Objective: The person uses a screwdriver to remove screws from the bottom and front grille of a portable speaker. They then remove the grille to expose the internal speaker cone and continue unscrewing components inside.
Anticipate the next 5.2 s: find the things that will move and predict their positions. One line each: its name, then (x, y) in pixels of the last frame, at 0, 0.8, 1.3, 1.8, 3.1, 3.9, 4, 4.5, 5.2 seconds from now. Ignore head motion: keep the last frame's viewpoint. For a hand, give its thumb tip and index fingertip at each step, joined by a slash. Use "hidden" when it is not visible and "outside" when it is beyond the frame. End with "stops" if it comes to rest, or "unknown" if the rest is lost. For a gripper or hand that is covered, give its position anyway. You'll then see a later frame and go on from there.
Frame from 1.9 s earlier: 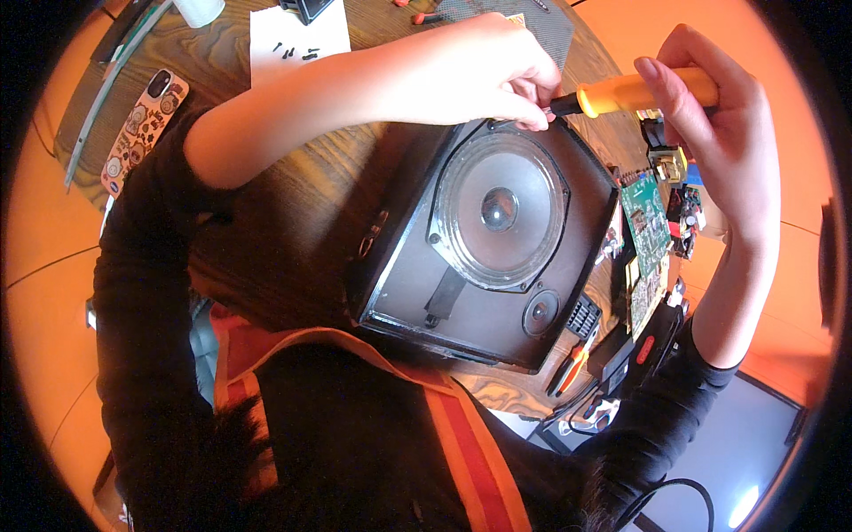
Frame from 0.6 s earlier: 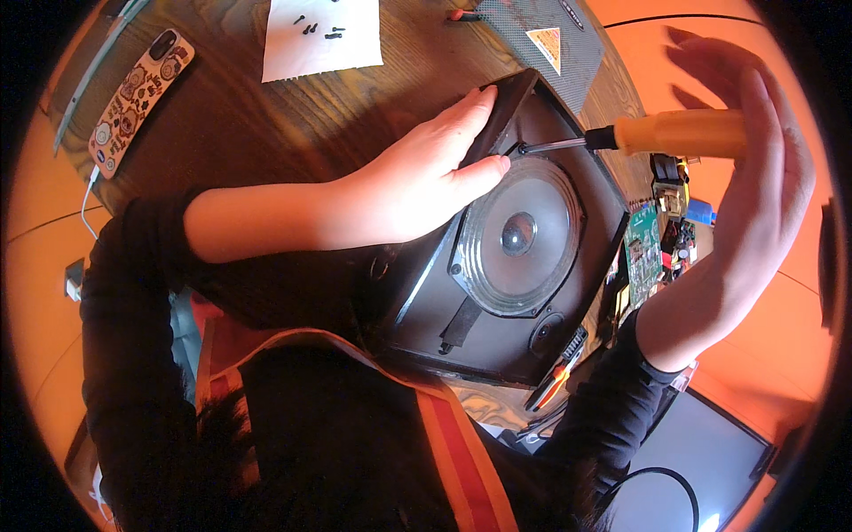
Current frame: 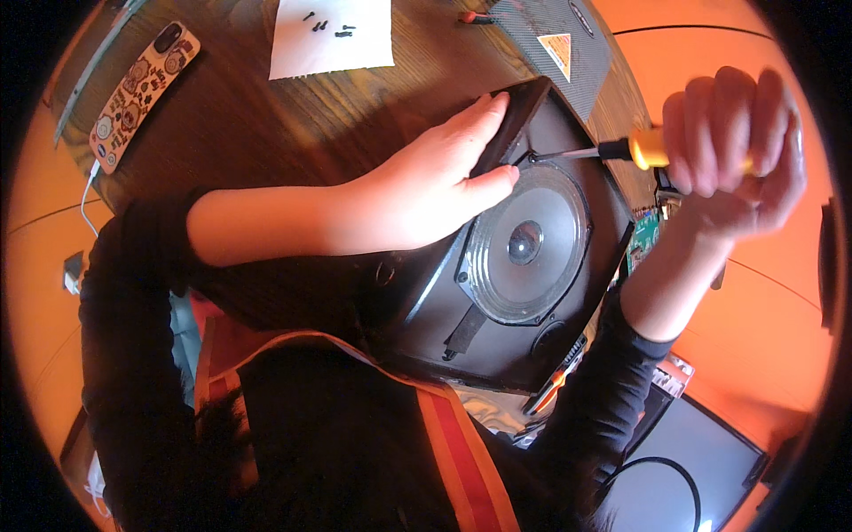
yellow-handled screwdriver: (651, 149) (658, 173) (649, 209) (656, 149) (655, 165) (650, 177) (657, 169) (661, 170) (662, 164)
small black screw: (534, 157) hidden hidden hidden hidden (555, 168) (558, 169) (581, 164) (567, 158)
left hand: (513, 175)/(498, 100) (586, 175)/(585, 153) (564, 185)/(593, 148) (552, 153)/(555, 144) (545, 160)/(547, 149) (506, 160)/(508, 83) (500, 153)/(495, 87) (503, 146)/(516, 96) (519, 161)/(515, 99)
right hand: (792, 115)/(746, 140) (683, 197)/(702, 160) (794, 260)/(742, 277) (798, 127)/(758, 164) (709, 146)/(705, 144) (798, 178)/(749, 218) (797, 147)/(751, 194) (708, 149)/(710, 163) (782, 144)/(738, 148)

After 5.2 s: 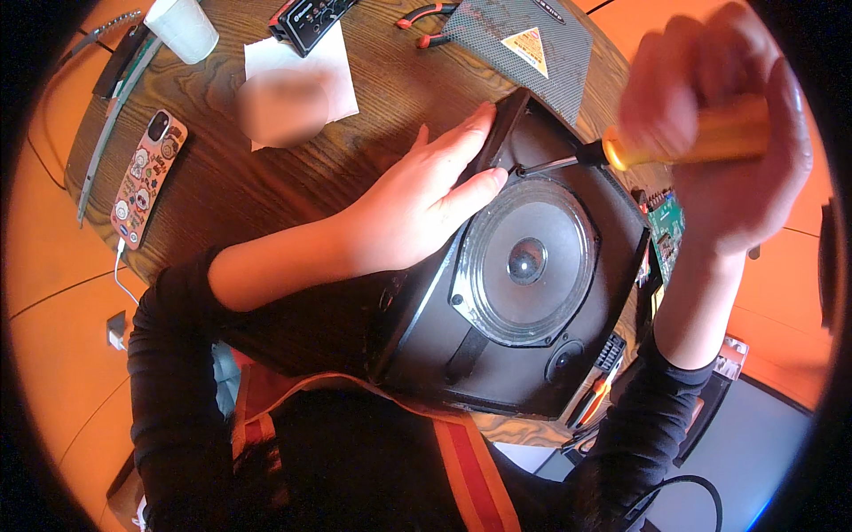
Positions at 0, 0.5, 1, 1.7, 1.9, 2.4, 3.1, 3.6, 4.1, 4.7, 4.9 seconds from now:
yellow-handled screwdriver: (631, 146) (632, 149) (640, 149) (644, 161) (649, 155) (655, 150) (653, 173) (651, 175) (650, 170) (665, 175) (665, 170)
right hand: (765, 69)/(717, 96) (744, 74)/(713, 37) (796, 136)/(760, 145) (738, 105)/(734, 89) (741, 124)/(741, 103) (723, 138)/(727, 102) (686, 176)/(696, 139) (677, 169)/(692, 121) (678, 168)/(691, 124) (689, 214)/(697, 150) (692, 212)/(699, 147)

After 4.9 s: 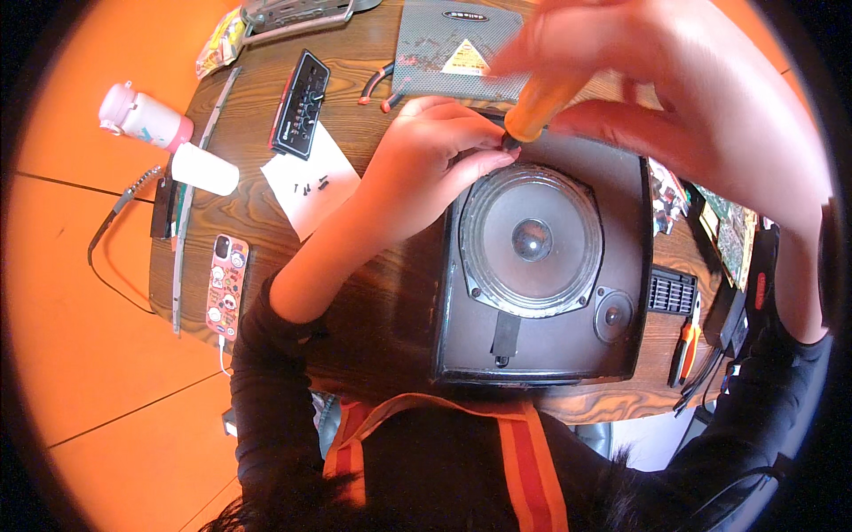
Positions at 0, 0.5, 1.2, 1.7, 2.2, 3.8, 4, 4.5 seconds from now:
yellow-handled screwdriver: (531, 113) (542, 116) (520, 107) (519, 94) (509, 114) (518, 94) (520, 86) (525, 94)
left hand: (508, 164)/(503, 148) (493, 169)/(492, 146) (494, 168)/(487, 152) (489, 162)/(495, 146) (494, 161)/(502, 147) (486, 161)/(494, 147) (480, 159)/(484, 151) (491, 163)/(497, 145)
right hand: (580, 126)/(550, 71) (584, 146)/(555, 87) (522, 104)/outside (517, 60)/outside (517, 87)/outside (556, 65)/outside (565, 60)/outside (570, 58)/outside

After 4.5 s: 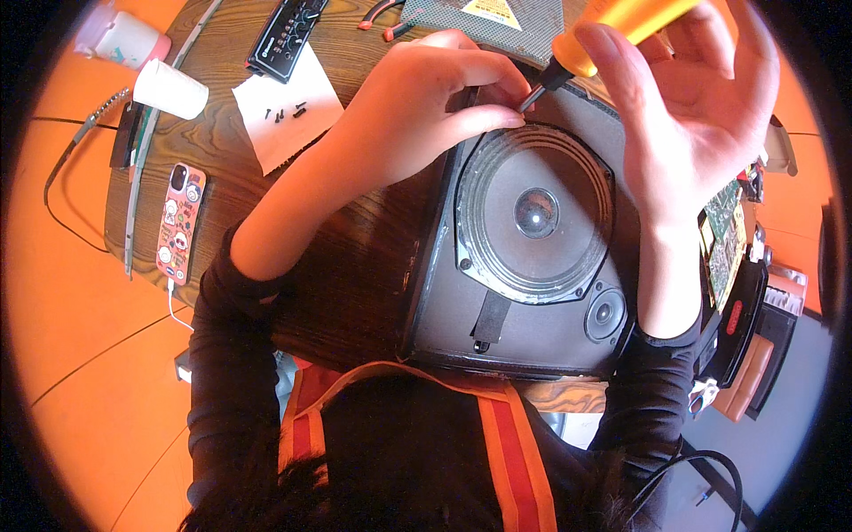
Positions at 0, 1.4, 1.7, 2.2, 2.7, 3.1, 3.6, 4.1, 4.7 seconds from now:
yellow-handled screwdriver: (580, 48) (680, 53) (759, 100) (752, 160) (770, 186) (775, 211) (717, 174) (705, 170) (696, 174)
left hand: (507, 116)/(518, 98) (298, 79)/(302, 66) (285, 66)/(290, 49) (362, 66)/(364, 61) (293, 61)/(299, 45) (306, 110)/(311, 98) (314, 111)/(327, 73) (318, 116)/(331, 78) (348, 131)/(360, 85)

